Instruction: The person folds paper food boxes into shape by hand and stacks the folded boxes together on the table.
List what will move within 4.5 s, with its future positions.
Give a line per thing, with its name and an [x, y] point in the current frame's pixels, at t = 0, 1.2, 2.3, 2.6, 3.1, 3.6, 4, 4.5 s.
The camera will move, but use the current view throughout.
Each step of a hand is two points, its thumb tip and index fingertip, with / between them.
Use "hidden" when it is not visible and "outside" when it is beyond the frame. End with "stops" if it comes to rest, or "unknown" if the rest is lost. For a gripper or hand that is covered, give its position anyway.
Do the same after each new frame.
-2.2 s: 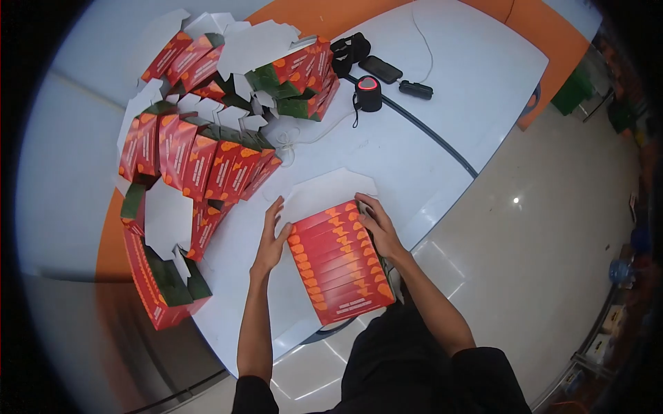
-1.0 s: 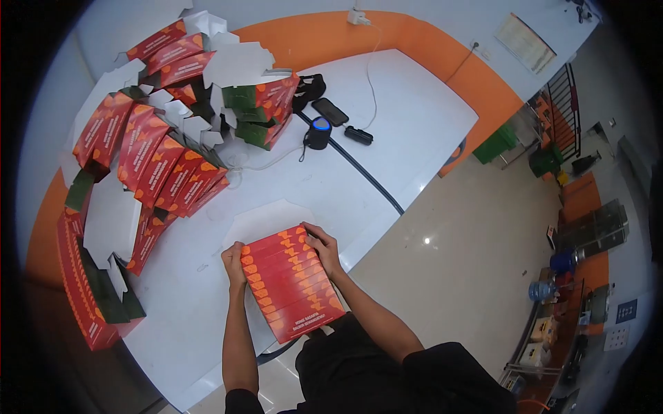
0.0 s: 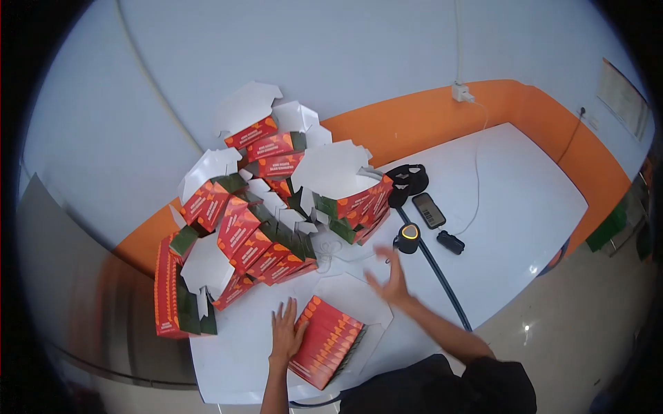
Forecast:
stack of nested red food boxes: [329, 337] [307, 327] [308, 327] [310, 327] [311, 330] [311, 329] [317, 327] [321, 327]
red paper food box: [340, 180] [373, 298] [362, 300] [362, 301] [365, 301] [363, 306] [357, 308] [357, 307]
left hand: [309, 322]/[295, 302] [321, 312]/[310, 297] [344, 335]/[315, 300] [342, 333]/[314, 299] [333, 301]/[320, 286] [333, 301]/[320, 287] [335, 300]/[323, 288] [330, 298]/[319, 286]
right hand: [365, 275]/[375, 254] [344, 295]/[347, 286] [328, 301]/[329, 292] [330, 301]/[328, 295] [338, 295]/[332, 280] [341, 290]/[333, 281] [370, 340]/[365, 337] [368, 335]/[364, 333]

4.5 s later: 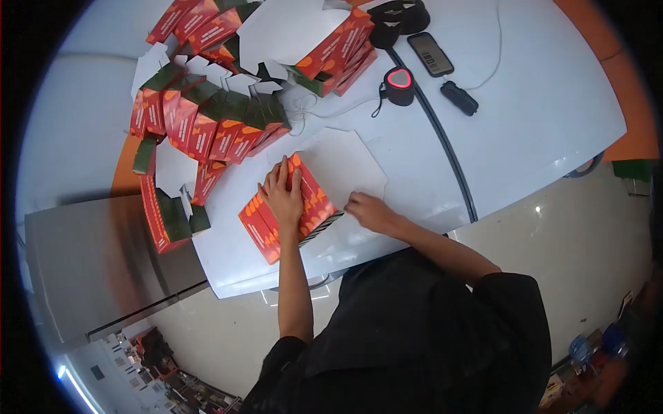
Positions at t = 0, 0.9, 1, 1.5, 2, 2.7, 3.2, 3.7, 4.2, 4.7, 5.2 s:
stack of nested red food boxes: [292, 207] [324, 212] [323, 213] [315, 212] [317, 215] [321, 214] [317, 214] [285, 217] [279, 219] stops
red paper food box: [298, 39] [298, 39] [298, 39] [298, 39] [298, 39] [298, 39] [298, 39] [298, 39] [298, 39] [213, 11] [360, 178]
left hand: [297, 172]/[284, 158] [279, 175]/[291, 177] [280, 176]/[291, 178] [278, 185]/[277, 173] [282, 198]/[277, 184] [273, 179]/[295, 183] [292, 200]/[274, 189] [316, 211]/[289, 189] [314, 211]/[288, 190] [307, 209]/[280, 191] [300, 195]/[284, 175]
right hand: [352, 211]/[347, 208] [343, 173]/[340, 158] [343, 174]/[340, 158] [340, 180]/[346, 152] [339, 192]/[345, 166] [331, 169]/[336, 165] [339, 171]/[334, 163] [340, 234]/[330, 227] [313, 127]/[300, 110] [246, 32]/[243, 28] [316, 186]/[323, 174]

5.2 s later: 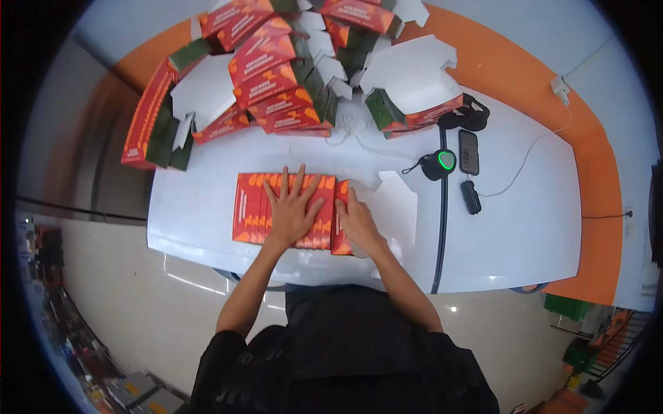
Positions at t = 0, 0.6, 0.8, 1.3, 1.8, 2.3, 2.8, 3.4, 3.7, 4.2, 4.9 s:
stack of nested red food boxes: [285, 210] [286, 210] [286, 209] [287, 206] [293, 204] [296, 208] [301, 211] [318, 227] [315, 226] [309, 222] [280, 216]
red paper food box: [373, 215] [375, 210] [372, 209] [370, 212] [361, 212] [355, 212] [354, 212] hidden hidden hidden hidden
red paper food box: [412, 83] [412, 83] [412, 83] [412, 83] [412, 83] [412, 83] [412, 83] [412, 83] [412, 83] [412, 83] [420, 180]
right hand: [339, 201]/[347, 194] [339, 196]/[346, 193] [336, 196]/[344, 192] [334, 198]/[338, 193] [350, 186]/[350, 168] [334, 185]/[335, 166] [340, 250]/[332, 245] [357, 218]/[372, 197] [358, 206]/[366, 190] [398, 160]/[407, 135] [390, 205]/[398, 197]

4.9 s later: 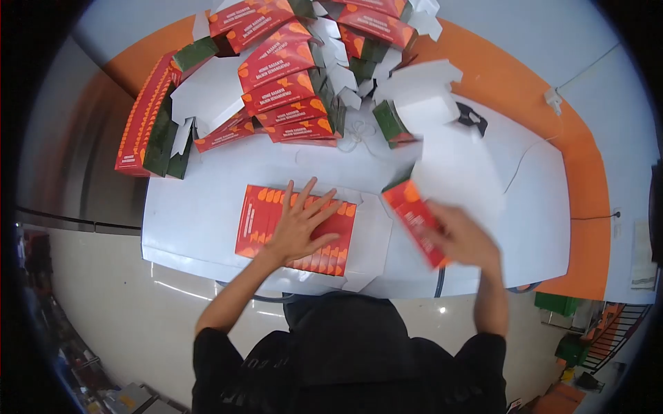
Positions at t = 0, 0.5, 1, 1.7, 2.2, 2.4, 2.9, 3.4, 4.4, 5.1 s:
stack of nested red food boxes: [297, 230] [304, 232] [314, 231] [320, 223] [310, 220] [310, 221] [312, 222] [307, 221] [317, 239] [316, 230]
red paper food box: [443, 197] [386, 234] [377, 242] [371, 237] [365, 211] [367, 209] [375, 202] [370, 205] hidden hidden
left hand: [336, 238]/[341, 204] [346, 229]/[345, 201] [351, 217]/[355, 197] [350, 215]/[354, 199] [345, 191]/[343, 174] [345, 192]/[342, 175] [344, 192]/[342, 174] [345, 192]/[343, 174] [325, 169]/[329, 184] [364, 234]/[360, 200]
right hand: [417, 221]/[421, 212] [351, 232]/[353, 228] [365, 211]/[370, 193] [369, 225]/[370, 199] [361, 249]/[359, 246] [362, 249]/[362, 244] [380, 237]/[378, 230] [360, 250]/[358, 240] [361, 229]/[368, 217] [443, 118]/[441, 120]

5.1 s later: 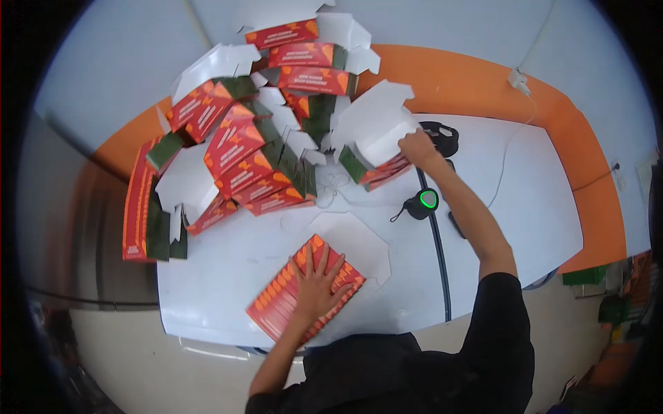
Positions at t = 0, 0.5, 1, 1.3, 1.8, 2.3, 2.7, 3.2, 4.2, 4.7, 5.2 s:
stack of nested red food boxes: [307, 292] [296, 289] [294, 290] [295, 290] [300, 286] [306, 285] [311, 287] [313, 288] [326, 292] [329, 290] [308, 288]
red paper food box: [377, 132] [417, 130] [378, 261] [372, 263] [367, 268] [359, 272] [362, 270] [359, 270] hidden hidden hidden
red paper food box: hidden hidden [386, 157] [386, 157] [386, 157] [386, 157] [386, 157] [386, 157] [386, 157] [386, 157] [386, 142]
left hand: [352, 286]/[342, 256] [329, 282]/[306, 254] [329, 284]/[300, 260] [328, 284]/[300, 259] [329, 262]/[323, 243] [331, 260]/[328, 244] [332, 260]/[327, 242] [333, 260]/[327, 241] [319, 231]/[320, 234] [320, 235]/[316, 217] [340, 294]/[337, 260]
right hand: [408, 148]/[407, 150] [426, 178]/[429, 175] [346, 276]/[348, 265] [347, 276]/[341, 274] [348, 250]/[342, 235] [339, 247]/[333, 231] [370, 306]/[363, 298] [358, 312]/[356, 306] [365, 266]/[370, 253] [386, 214]/[391, 196] [396, 168]/[398, 158]

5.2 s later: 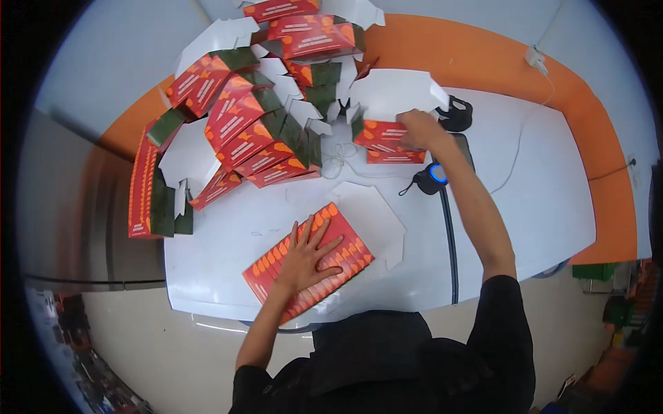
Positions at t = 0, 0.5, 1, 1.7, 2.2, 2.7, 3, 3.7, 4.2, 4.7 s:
stack of nested red food boxes: [309, 262] [298, 262] [296, 265] [299, 263] [295, 267] [295, 269] [299, 267] [301, 266] [307, 277] [305, 273]
red paper food box: [394, 112] [407, 224] [379, 245] [374, 251] [372, 252] [367, 248] [372, 248] [370, 249] hidden hidden
left hand: [342, 270]/[340, 233] [336, 247]/[324, 220] [339, 253]/[327, 227] [335, 240]/[332, 221] [333, 243]/[328, 224] [334, 243]/[329, 225] [334, 242]/[328, 223] [335, 241]/[329, 221] [292, 243]/[290, 218] [293, 222]/[299, 203]
right hand: [404, 139]/[407, 128] [378, 252]/[377, 242] [350, 249]/[346, 254] [353, 227]/[349, 221] [350, 222]/[344, 220] [340, 227]/[340, 210] [377, 284]/[366, 270] [359, 291]/[360, 289] [363, 262]/[368, 242] [350, 237]/[358, 223]

